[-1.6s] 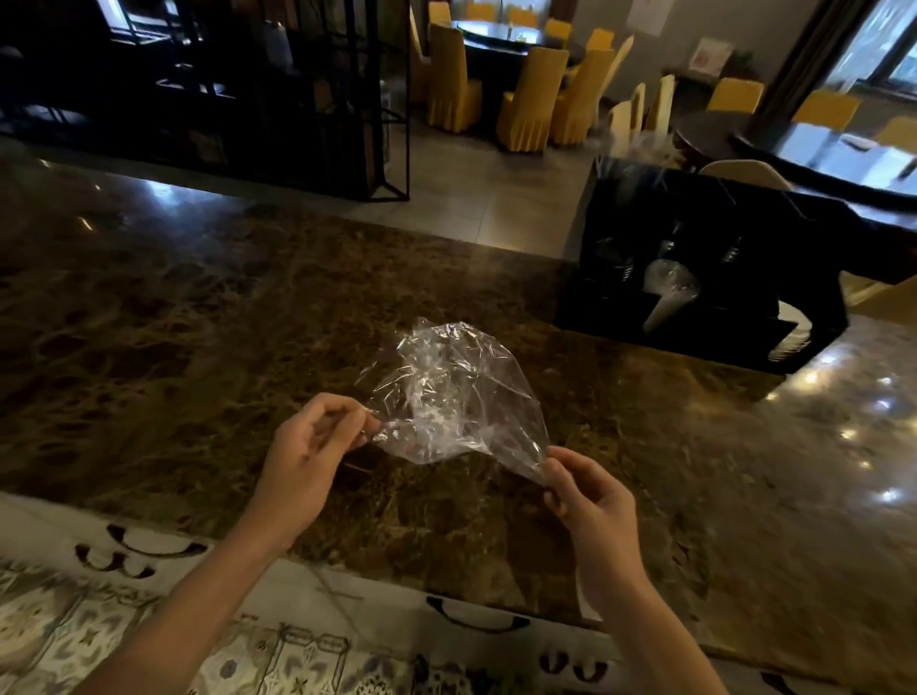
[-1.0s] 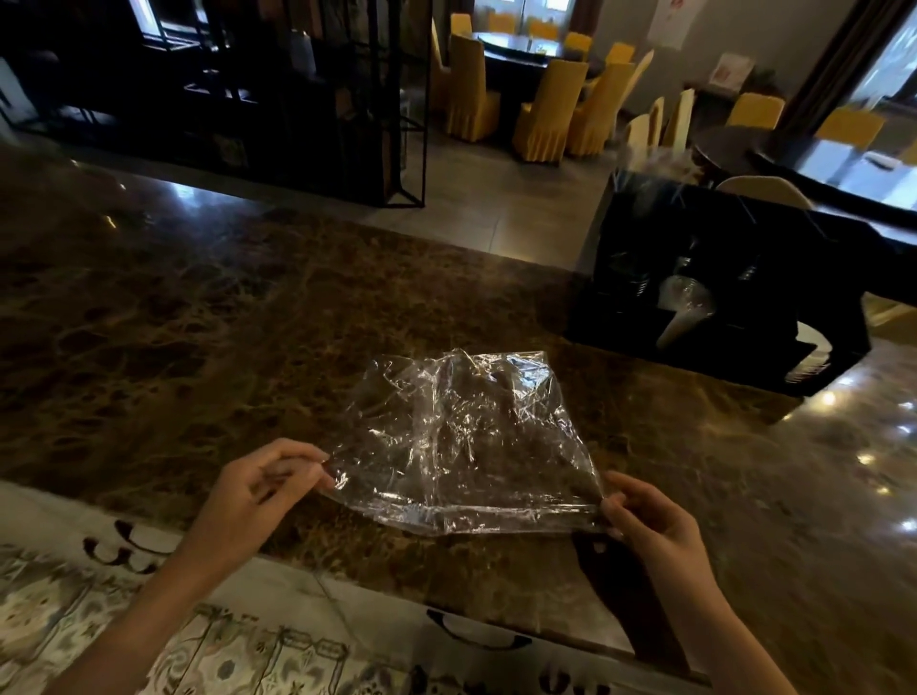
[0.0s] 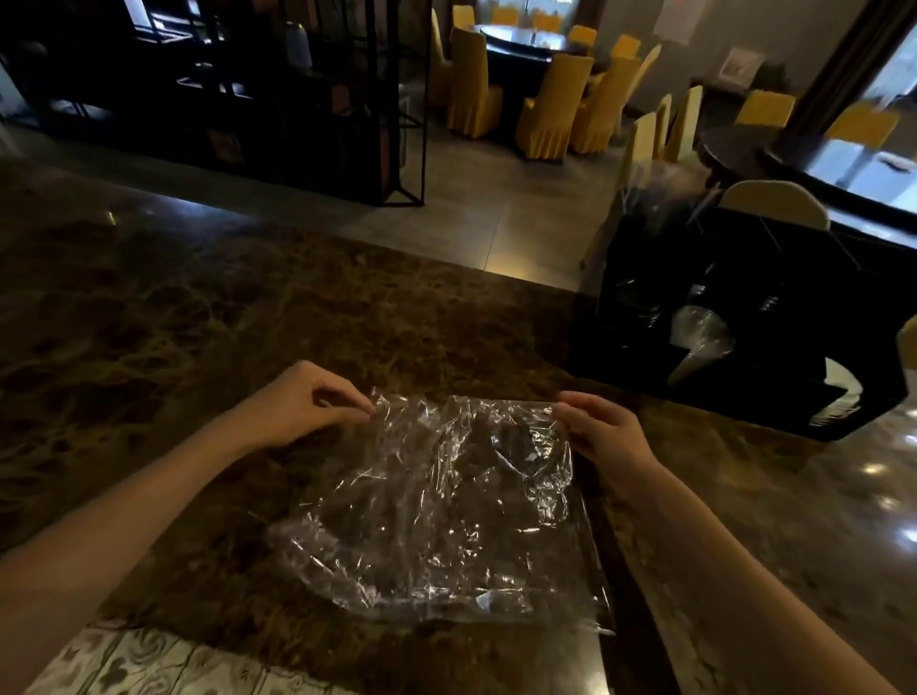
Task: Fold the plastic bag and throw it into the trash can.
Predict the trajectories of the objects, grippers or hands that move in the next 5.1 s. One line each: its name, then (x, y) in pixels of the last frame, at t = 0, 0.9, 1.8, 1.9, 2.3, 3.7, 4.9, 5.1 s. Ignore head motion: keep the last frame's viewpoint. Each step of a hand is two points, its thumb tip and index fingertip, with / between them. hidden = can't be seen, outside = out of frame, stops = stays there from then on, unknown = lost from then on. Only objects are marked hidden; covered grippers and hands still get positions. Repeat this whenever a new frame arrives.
clear plastic bag: (451, 509) (452, 478) (447, 497) (455, 494) (457, 493) (469, 532) (428, 550) (428, 554)
left hand: (366, 421)/(381, 409) (314, 533)/(291, 457) (455, 465)/(438, 413) (441, 462)/(423, 415) (404, 469)/(381, 418) (489, 443)/(469, 411) (337, 504)/(351, 489) (332, 493)/(348, 477)
right hand: (559, 413)/(558, 402) (610, 542)/(609, 538) (493, 462)/(512, 418) (497, 464)/(518, 423) (558, 479)/(582, 440) (606, 613)/(603, 566) (539, 550)/(530, 533) (552, 546)/(534, 518)

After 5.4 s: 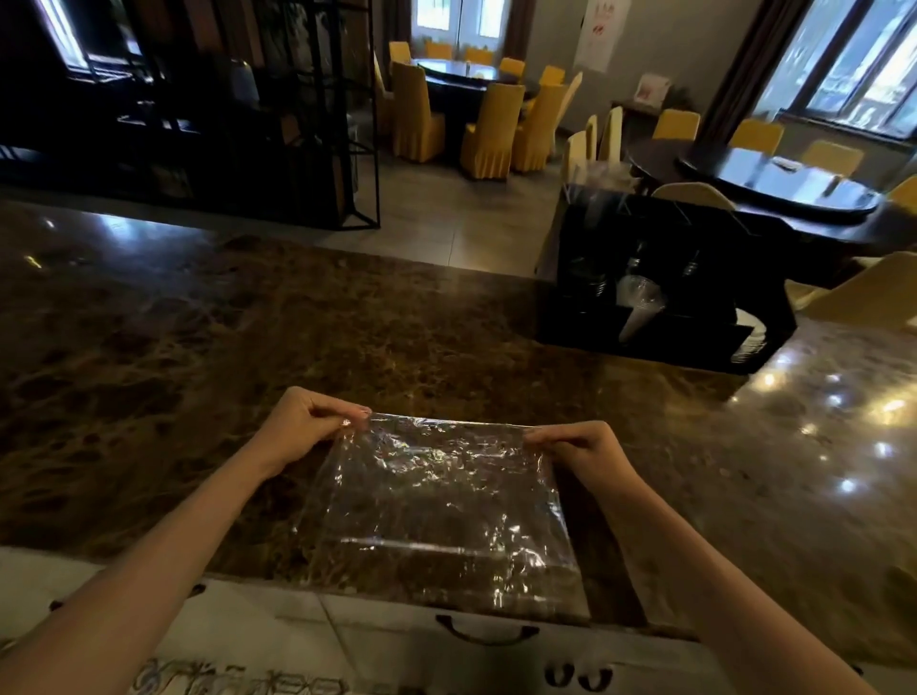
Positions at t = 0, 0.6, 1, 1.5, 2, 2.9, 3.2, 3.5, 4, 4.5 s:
clear plastic bag: (444, 509) (441, 499) (450, 504) (438, 508) (442, 522) (457, 505) (465, 533) (466, 531) (457, 545) (473, 547)
left hand: (348, 425)/(365, 419) (442, 457)/(444, 420) (416, 475)/(397, 428) (465, 455)/(459, 417) (437, 463)/(437, 456) (385, 463)/(394, 451) (387, 462)/(407, 466) (437, 478)/(440, 454) (440, 518)/(438, 469) (447, 533)/(436, 472)
right hand: (548, 447)/(527, 441) (462, 460)/(464, 419) (513, 483)/(525, 437) (515, 549)/(519, 487) (546, 532)/(590, 472) (537, 481)/(521, 468) (546, 489)/(530, 501) (514, 491)/(504, 493) (471, 523)/(482, 473) (519, 533)/(532, 482)

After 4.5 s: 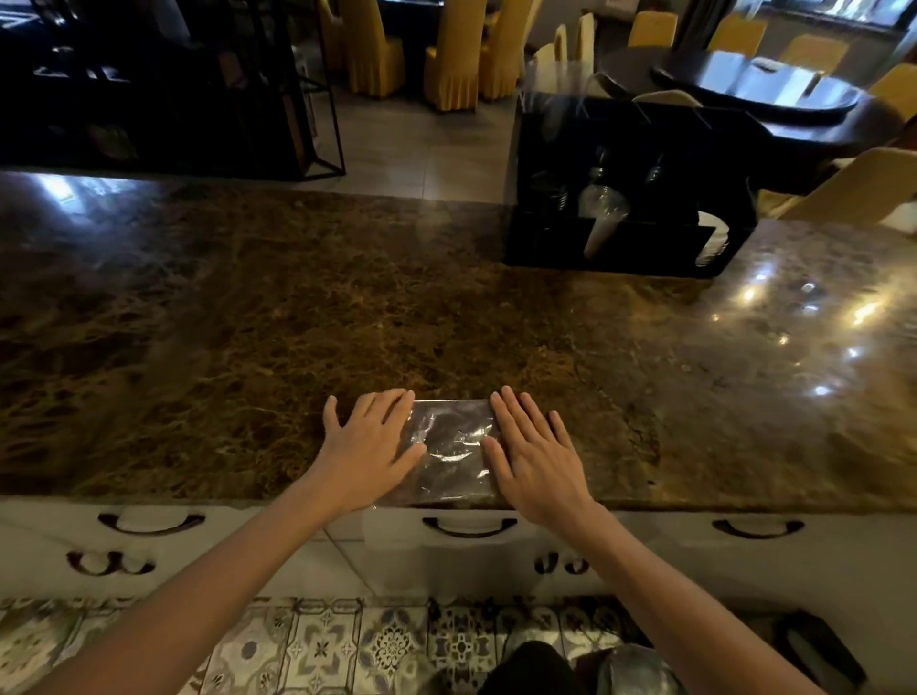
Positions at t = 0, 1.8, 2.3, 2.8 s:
clear plastic bag: (447, 453) outside outside outside
right hand: (488, 435)/(499, 390) outside outside outside

